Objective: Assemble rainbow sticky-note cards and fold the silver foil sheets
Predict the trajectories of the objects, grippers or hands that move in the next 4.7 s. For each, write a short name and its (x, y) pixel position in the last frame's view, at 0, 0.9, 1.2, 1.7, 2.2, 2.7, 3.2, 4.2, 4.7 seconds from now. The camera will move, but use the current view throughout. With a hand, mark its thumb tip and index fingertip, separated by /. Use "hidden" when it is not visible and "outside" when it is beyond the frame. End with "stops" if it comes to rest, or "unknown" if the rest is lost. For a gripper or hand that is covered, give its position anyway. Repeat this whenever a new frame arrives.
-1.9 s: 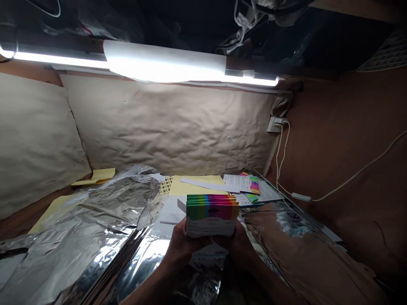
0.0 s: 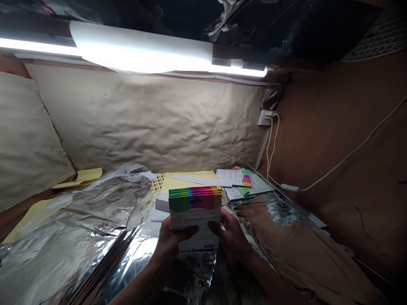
stack of rainbow-topped cards: (196, 219) (203, 221) (204, 223) (204, 219) (209, 222) (206, 226) (203, 229) (197, 220) (198, 225)
left hand: (198, 228)/(194, 215) (202, 232)/(199, 218) (202, 234)/(200, 219) (199, 229)/(194, 215) (183, 216)/(188, 218) (189, 217)/(198, 223) (195, 222)/(198, 220) (196, 219)/(195, 215) (196, 219)/(195, 216)
right hand: (208, 224)/(205, 211) (204, 234)/(203, 223) (204, 233)/(204, 225) (208, 227)/(206, 220) (219, 215)/(211, 210) (213, 221)/(207, 214) (208, 226)/(203, 216) (196, 237)/(189, 231) (206, 228)/(203, 230)

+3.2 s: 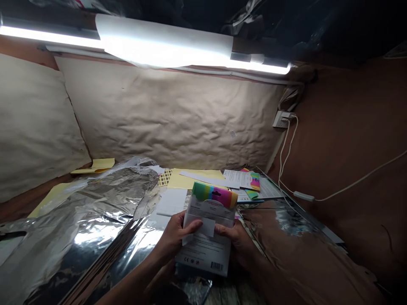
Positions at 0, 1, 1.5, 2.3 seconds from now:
stack of rainbow-topped cards: (209, 229) (203, 218) (203, 224) (206, 223)
right hand: (214, 226)/(209, 215) (201, 236)/(194, 229) (212, 228)/(209, 230) (211, 220)/(223, 196)

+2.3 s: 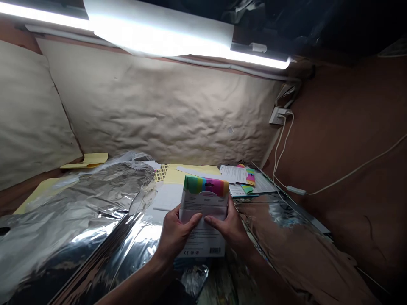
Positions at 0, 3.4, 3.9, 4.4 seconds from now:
white folded card sheet: (167, 197) outside hidden hidden
left hand: (201, 212)/(199, 207) (42, 188)/(50, 184) unknown
right hand: (209, 213)/(220, 190) (208, 225)/(203, 221) (218, 212)/(212, 209) (251, 169)/(254, 167)

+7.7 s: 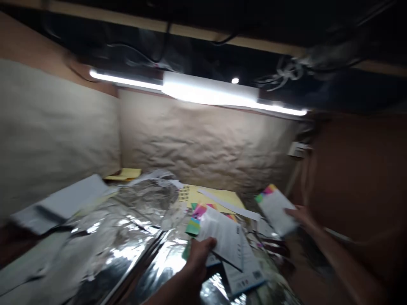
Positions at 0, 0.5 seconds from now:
rainbow-topped printed card: (218, 234) (209, 215)
rainbow-topped printed card: (251, 222) (234, 241)
left hand: (216, 240)/(211, 232) (220, 232)/(217, 223)

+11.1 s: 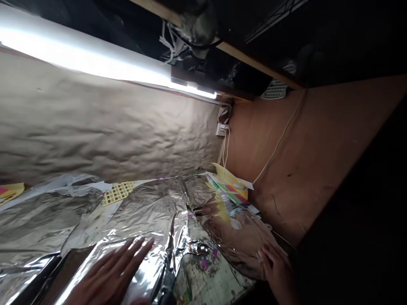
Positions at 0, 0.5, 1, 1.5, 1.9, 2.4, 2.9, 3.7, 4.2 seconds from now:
silver foil sheet: (238, 237) (247, 235) (251, 238) (246, 234) (233, 227) (146, 220) (94, 286) outside outside
right hand: (259, 252)/(257, 249) (261, 252)/(256, 247) (276, 260)/(271, 251) (262, 229)/(252, 226) (243, 215)/(240, 203) (207, 203)/(205, 192) (135, 273)/(124, 253) (130, 286)/(119, 263) outside/(119, 263)

